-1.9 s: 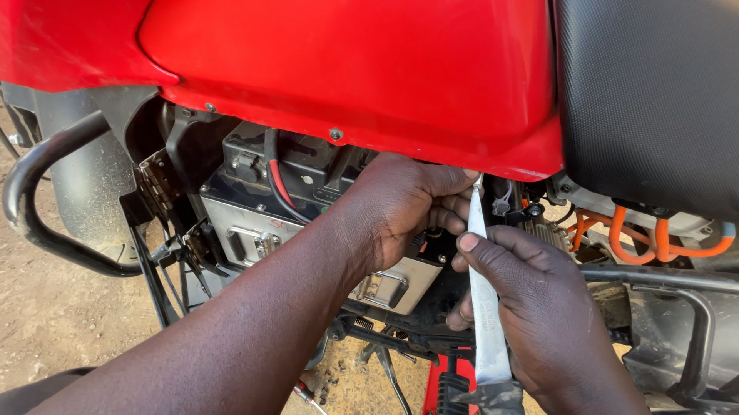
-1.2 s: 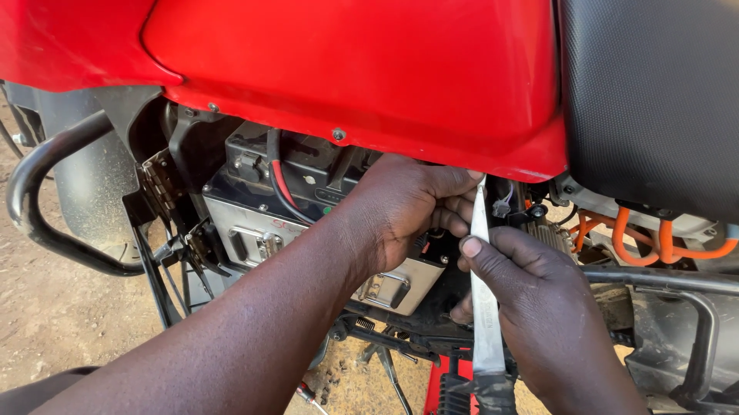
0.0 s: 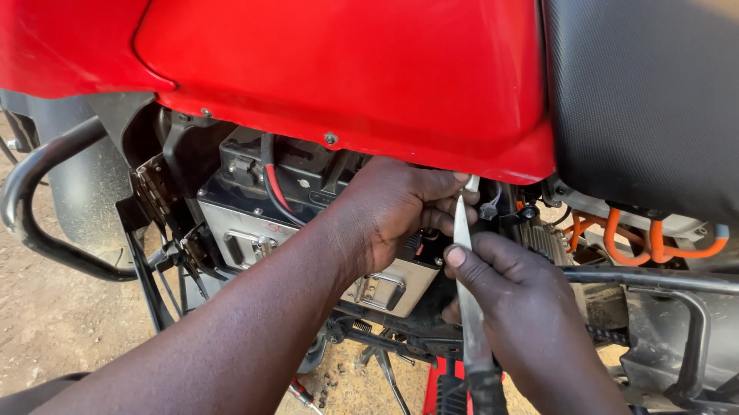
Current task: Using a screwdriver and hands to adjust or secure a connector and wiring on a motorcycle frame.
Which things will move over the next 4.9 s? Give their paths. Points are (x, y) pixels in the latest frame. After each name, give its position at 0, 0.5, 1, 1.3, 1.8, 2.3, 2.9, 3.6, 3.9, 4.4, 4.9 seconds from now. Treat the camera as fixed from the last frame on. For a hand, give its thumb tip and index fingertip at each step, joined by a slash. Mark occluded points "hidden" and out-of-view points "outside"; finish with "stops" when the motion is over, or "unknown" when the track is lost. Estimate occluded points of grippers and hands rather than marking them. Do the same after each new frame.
knife with black taped handle: (472, 317) (475, 314) (475, 313) (473, 311) (467, 314) (466, 311) (465, 314) (462, 310) (461, 316) (466, 314) (457, 313)
right hand: (451, 247)/(449, 276) (455, 239)/(446, 268) (456, 234)/(448, 255) (456, 237)/(448, 261) (456, 239)/(441, 257) (453, 236)/(444, 255) (449, 240)/(438, 262) (448, 240)/(441, 253) (445, 243)/(438, 268) (450, 233)/(441, 256) (448, 233)/(436, 257)

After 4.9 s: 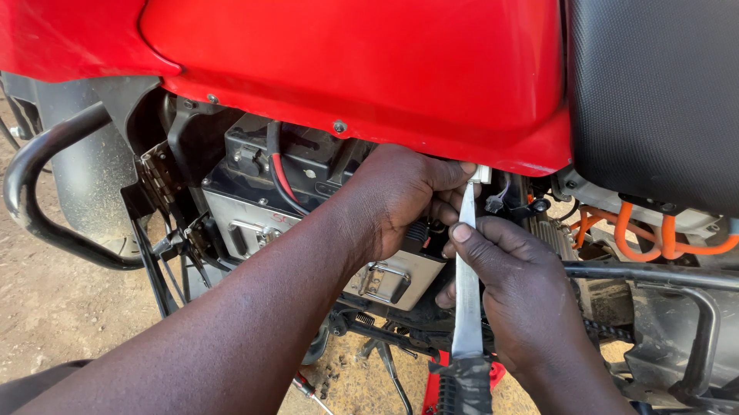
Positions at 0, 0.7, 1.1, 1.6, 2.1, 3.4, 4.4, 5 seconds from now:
knife with black taped handle: (468, 308) (457, 321) (463, 322) (465, 324) (462, 273) (478, 364) (465, 330) (461, 321)
left hand: (475, 168)/(475, 172) (457, 199)/(466, 183) (466, 194)/(462, 190) (470, 190)/(462, 187) (460, 204)/(464, 193) (431, 243)/(438, 245) (459, 213)/(453, 230) (446, 225)/(459, 215)
right hand: (459, 227)/(447, 251) (445, 238)/(433, 261) (443, 243)/(437, 272) (448, 255)/(439, 271) (449, 288)/(454, 250) (454, 289)/(450, 272) (448, 269)/(445, 245) (447, 268)/(446, 245)

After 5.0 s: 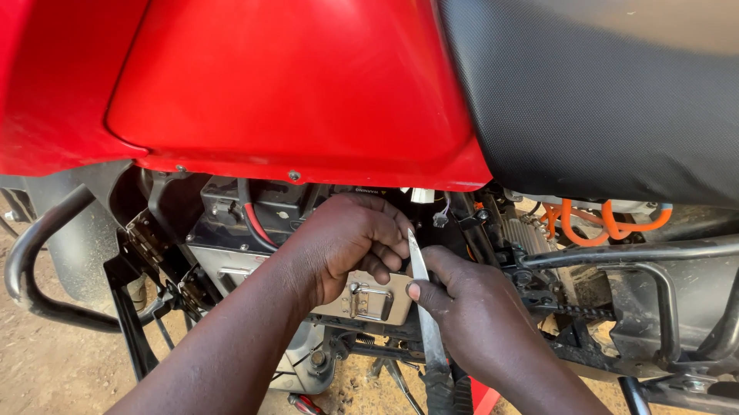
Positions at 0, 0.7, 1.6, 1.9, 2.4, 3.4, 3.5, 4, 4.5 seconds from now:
knife with black taped handle: (430, 332) (428, 338) (422, 334) (425, 334) (421, 338) (423, 347) (423, 348) (421, 341) (413, 337)
left hand: (400, 248)/(411, 237) (405, 249)/(409, 246) (405, 248)/(409, 243) (403, 250)/(401, 248) (397, 247)/(389, 250) (386, 266)/(382, 262) (386, 266)/(383, 262) (384, 255)/(391, 248) (379, 239)/(388, 253)
right hand: (410, 286)/(409, 264) (406, 294)/(414, 288) (405, 287)/(411, 282) (401, 291)/(403, 268) (401, 294)/(407, 285) (400, 308)/(423, 308) (401, 307)/(411, 299) (402, 292)/(401, 280) (399, 290)/(390, 277)

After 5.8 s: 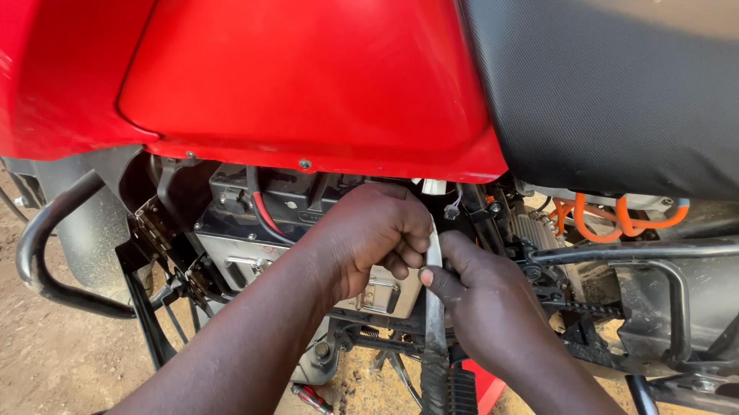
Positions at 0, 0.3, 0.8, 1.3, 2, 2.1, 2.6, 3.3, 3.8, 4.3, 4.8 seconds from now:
knife with black taped handle: (435, 323) (431, 323) (431, 325) (445, 314) (450, 311) (449, 310) (446, 308) (446, 308) (443, 312) (439, 310) (437, 311)
left hand: (419, 239)/(424, 238) (417, 239)/(413, 232) (405, 221)/(402, 225) (427, 180)/(441, 191) (426, 181)/(438, 192) (424, 184)/(438, 191) (427, 188)/(435, 193) (430, 189)/(434, 191) (431, 188)/(434, 188) (430, 188)/(435, 186) (426, 183)/(435, 185)
right hand: (422, 274)/(433, 274) (416, 276)/(434, 279) (422, 278)/(416, 271) (438, 253)/(426, 267) (441, 242)/(428, 253) (439, 241)/(427, 249) (431, 241)/(435, 270) (432, 237)/(425, 249) (431, 239)/(433, 270) (429, 236)/(426, 260) (424, 242)/(417, 264)

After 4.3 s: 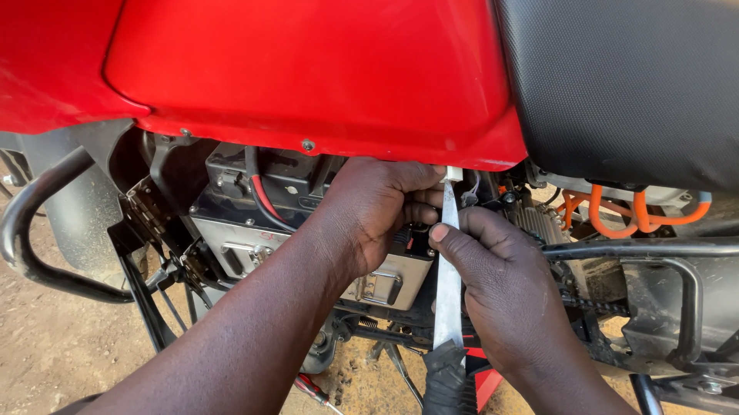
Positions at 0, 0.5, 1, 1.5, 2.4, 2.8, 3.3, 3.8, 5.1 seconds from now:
right hand: (439, 224)/(435, 250) (433, 230)/(425, 254) (433, 225)/(430, 250) (433, 228)/(435, 256) (429, 224)/(421, 240) (430, 225)/(419, 239) (433, 223)/(425, 239) (437, 226)/(421, 236) (435, 229)/(441, 253)

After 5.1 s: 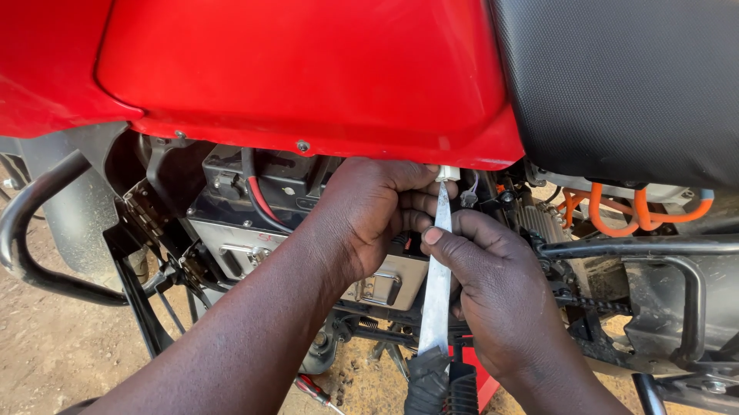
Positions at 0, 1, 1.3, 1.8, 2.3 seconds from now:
knife with black taped handle: (436, 304) (510, 310) (468, 305) (443, 329) (388, 325)
left hand: (435, 171)/(447, 178) (476, 188)/(472, 188) (467, 201)/(466, 189) (460, 199)/(461, 206) (451, 200)/(453, 209)
right hand: (431, 231)/(438, 256) (497, 316)/(460, 300) (460, 303)/(446, 319) (435, 296)/(414, 317) (387, 323)/(370, 338)

